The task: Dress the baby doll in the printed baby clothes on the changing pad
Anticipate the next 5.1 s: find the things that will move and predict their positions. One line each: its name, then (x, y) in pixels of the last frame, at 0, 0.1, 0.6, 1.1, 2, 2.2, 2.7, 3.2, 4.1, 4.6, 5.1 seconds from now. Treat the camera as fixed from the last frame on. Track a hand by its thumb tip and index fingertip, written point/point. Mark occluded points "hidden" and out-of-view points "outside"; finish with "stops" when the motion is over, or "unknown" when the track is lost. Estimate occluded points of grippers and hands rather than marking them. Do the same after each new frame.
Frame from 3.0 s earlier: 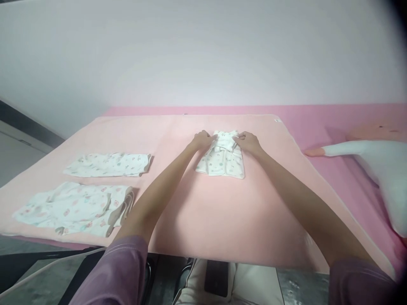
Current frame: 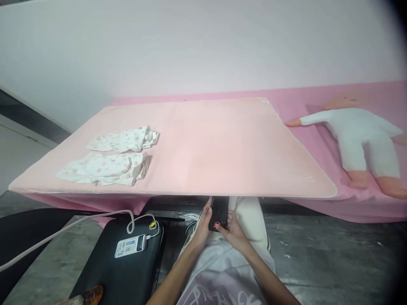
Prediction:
left hand: (211, 206)/(214, 199) (210, 206)/(214, 199) (214, 202)/(218, 195) (218, 206)/(217, 196) (215, 204)/(217, 196) (215, 205)/(217, 196) (219, 207)/(217, 197) (222, 209)/(218, 196) (222, 214)/(218, 196) (221, 213)/(218, 197) (217, 205)/(217, 196)
right hand: (216, 222)/(222, 213) (216, 221)/(221, 212) (225, 211)/(228, 195) (230, 207)/(228, 194) (221, 218)/(229, 194) (226, 212)/(229, 193) (229, 211)/(228, 194) (230, 210)/(228, 195) (224, 217)/(228, 194) (229, 212)/(228, 194) (218, 218)/(229, 194)

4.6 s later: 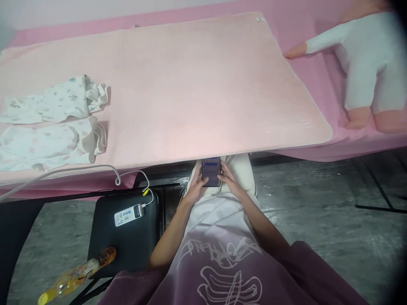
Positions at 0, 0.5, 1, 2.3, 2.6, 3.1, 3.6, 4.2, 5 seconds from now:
left hand: (208, 177)/(204, 161) (203, 170)/(203, 161) (205, 173)/(204, 161) (207, 170)/(204, 161) (206, 172)/(204, 161) (205, 170)/(204, 161) (206, 172)/(205, 161) (206, 175)/(204, 162) (201, 170)/(202, 163)
right hand: (217, 174)/(215, 157) (205, 182)/(216, 157) (216, 173)/(215, 157) (214, 175)/(214, 157) (210, 176)/(215, 158) (216, 173)/(215, 158) stops

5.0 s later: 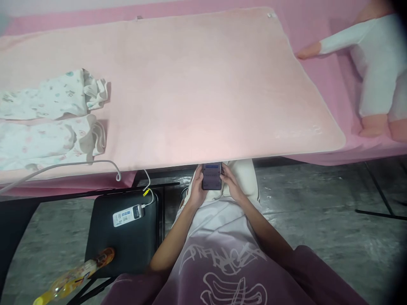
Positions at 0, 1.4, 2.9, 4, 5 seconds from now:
left hand: (204, 173)/(205, 165) (211, 177)/(205, 163) unknown
right hand: (219, 174)/(215, 161) (218, 176)/(216, 161) (219, 169)/(217, 164) (229, 179)/(228, 185) (208, 205)/(217, 212)

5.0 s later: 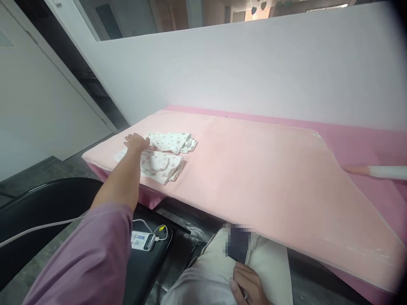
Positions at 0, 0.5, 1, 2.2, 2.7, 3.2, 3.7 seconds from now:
white baby shirt with pink print: (158, 164) (175, 159) (215, 148) (264, 172) (265, 167) (265, 171) (264, 166)
right hand: (233, 278)/(240, 296) (234, 290)/outside (273, 230)/(273, 205) (302, 170)/(317, 174) (321, 163)/(326, 162) (285, 157)/(291, 155) (302, 158)/(314, 162)

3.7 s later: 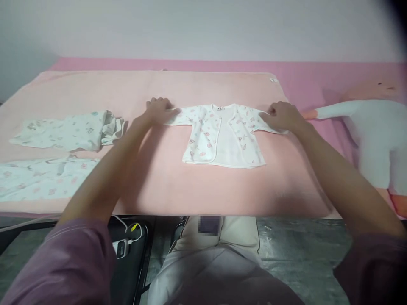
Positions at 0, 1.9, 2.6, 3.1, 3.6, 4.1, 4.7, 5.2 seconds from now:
left hand: (186, 109)/(174, 111) (186, 106)/(177, 110) (227, 115)/(220, 117) (250, 116)/(250, 111) (224, 106)/(227, 97) (222, 104)/(220, 99) (219, 100)/(221, 96) (201, 246)/(200, 241)
right hand: (259, 116)/(270, 119) (175, 153)/(179, 156) (233, 149)/(245, 154) (278, 149)/(280, 142) (248, 138)/(242, 119) (231, 107)/(233, 108) (235, 103)/(236, 102) (245, 246)/(248, 247)

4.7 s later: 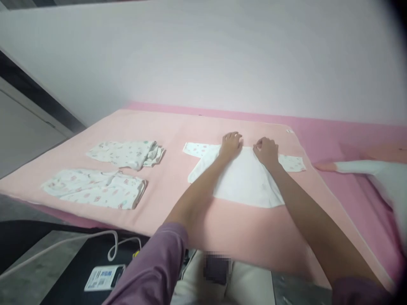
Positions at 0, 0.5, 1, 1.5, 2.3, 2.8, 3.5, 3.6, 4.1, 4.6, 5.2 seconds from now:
black smartphone: (216, 269) (216, 269) (223, 257) stops
left hand: (242, 140)/(244, 136) (215, 287)/(212, 282) (214, 249)/(215, 239) (217, 254)/(214, 239) (215, 254)/(214, 240) (216, 249)/(214, 240) stops
right hand: (256, 143)/(257, 143) (264, 302)/outside (229, 252)/(237, 249) (231, 246)/(236, 246) (228, 257)/(236, 245) (231, 260)/(236, 245) (231, 259)/(236, 246) (229, 262)/(236, 245) (227, 266)/(235, 244) (227, 266)/(235, 244) (229, 260)/(236, 245)

